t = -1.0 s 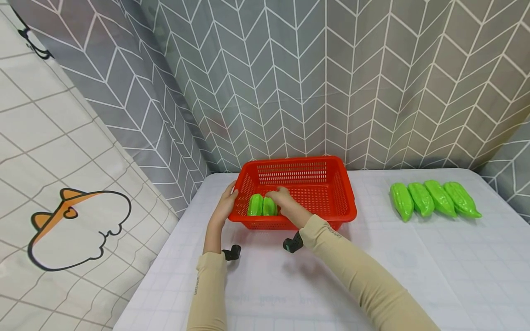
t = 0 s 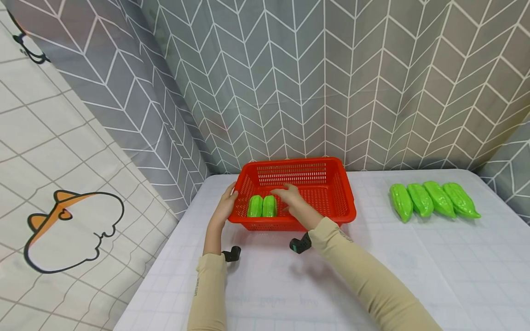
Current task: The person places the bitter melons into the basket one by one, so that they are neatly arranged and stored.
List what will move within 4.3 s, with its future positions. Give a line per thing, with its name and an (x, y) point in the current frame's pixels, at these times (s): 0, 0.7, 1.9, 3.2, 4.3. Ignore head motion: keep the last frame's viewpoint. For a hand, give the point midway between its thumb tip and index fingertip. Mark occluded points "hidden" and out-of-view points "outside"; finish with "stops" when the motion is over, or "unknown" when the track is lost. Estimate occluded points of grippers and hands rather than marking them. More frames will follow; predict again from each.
right hand: (276, 188) (282, 182) (305, 170) (352, 160) (400, 171)

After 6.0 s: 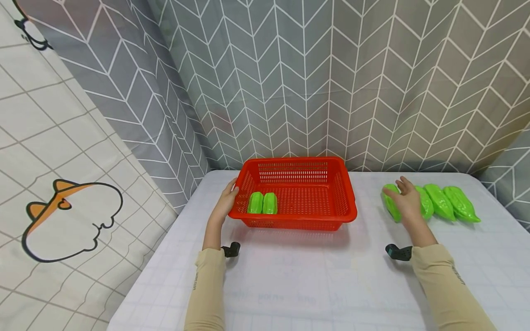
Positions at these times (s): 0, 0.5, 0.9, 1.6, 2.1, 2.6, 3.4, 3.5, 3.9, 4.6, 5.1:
green bitter melon: (392, 201) (390, 200) (390, 198) (392, 193) (388, 183) (379, 177) (350, 170) (346, 169) (331, 171) (307, 176) (292, 182)
right hand: (396, 181) (395, 188) (396, 190) (399, 183) (393, 174) (384, 168) (354, 160) (349, 160) (333, 161) (307, 167) (290, 173)

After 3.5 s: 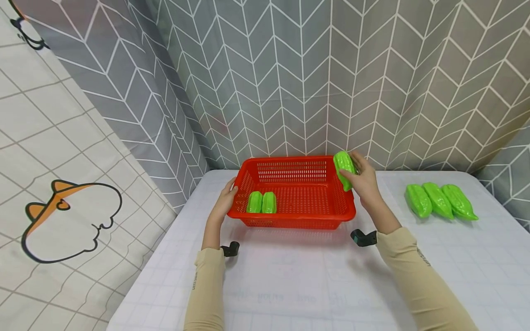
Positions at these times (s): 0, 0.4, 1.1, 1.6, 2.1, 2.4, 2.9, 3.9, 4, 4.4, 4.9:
green bitter melon: (344, 169) (330, 171) (306, 176) (291, 182) (282, 186) (282, 190) (282, 196) (283, 202) stops
right hand: (348, 160) (332, 161) (306, 167) (289, 173) (280, 178) (280, 181) (280, 186) (282, 189) (282, 189) (283, 186) (284, 183)

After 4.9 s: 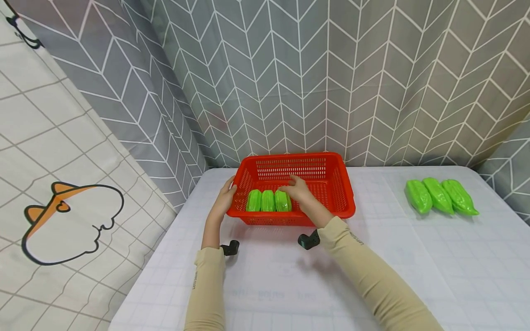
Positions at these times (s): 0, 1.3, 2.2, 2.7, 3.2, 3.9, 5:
right hand: (284, 181) (297, 173) (328, 162) (345, 159) (367, 160) (395, 165) (422, 176)

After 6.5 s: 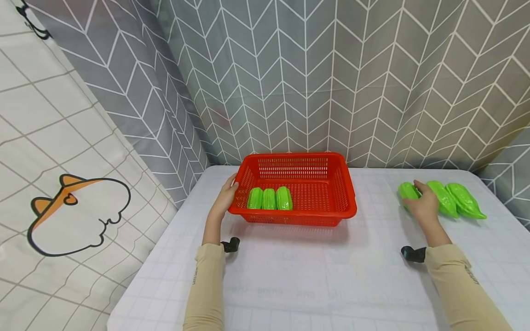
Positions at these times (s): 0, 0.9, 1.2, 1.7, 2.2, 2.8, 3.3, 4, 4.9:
green bitter melon: (409, 195) (398, 193) (392, 187) (380, 179) (368, 173) (347, 170) (327, 175) (309, 184) (303, 194)
right hand: (415, 190) (403, 183) (396, 176) (382, 169) (370, 163) (348, 161) (325, 166) (307, 176) (299, 187)

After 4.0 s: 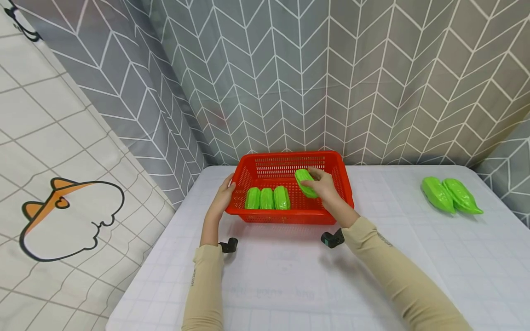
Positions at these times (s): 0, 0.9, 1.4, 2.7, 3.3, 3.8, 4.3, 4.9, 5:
green bitter melon: (306, 183) (301, 194) (297, 198) stops
right hand: (304, 175) (297, 186) (295, 190) (302, 177) (309, 167) (326, 159) (340, 156) (355, 156) (357, 157)

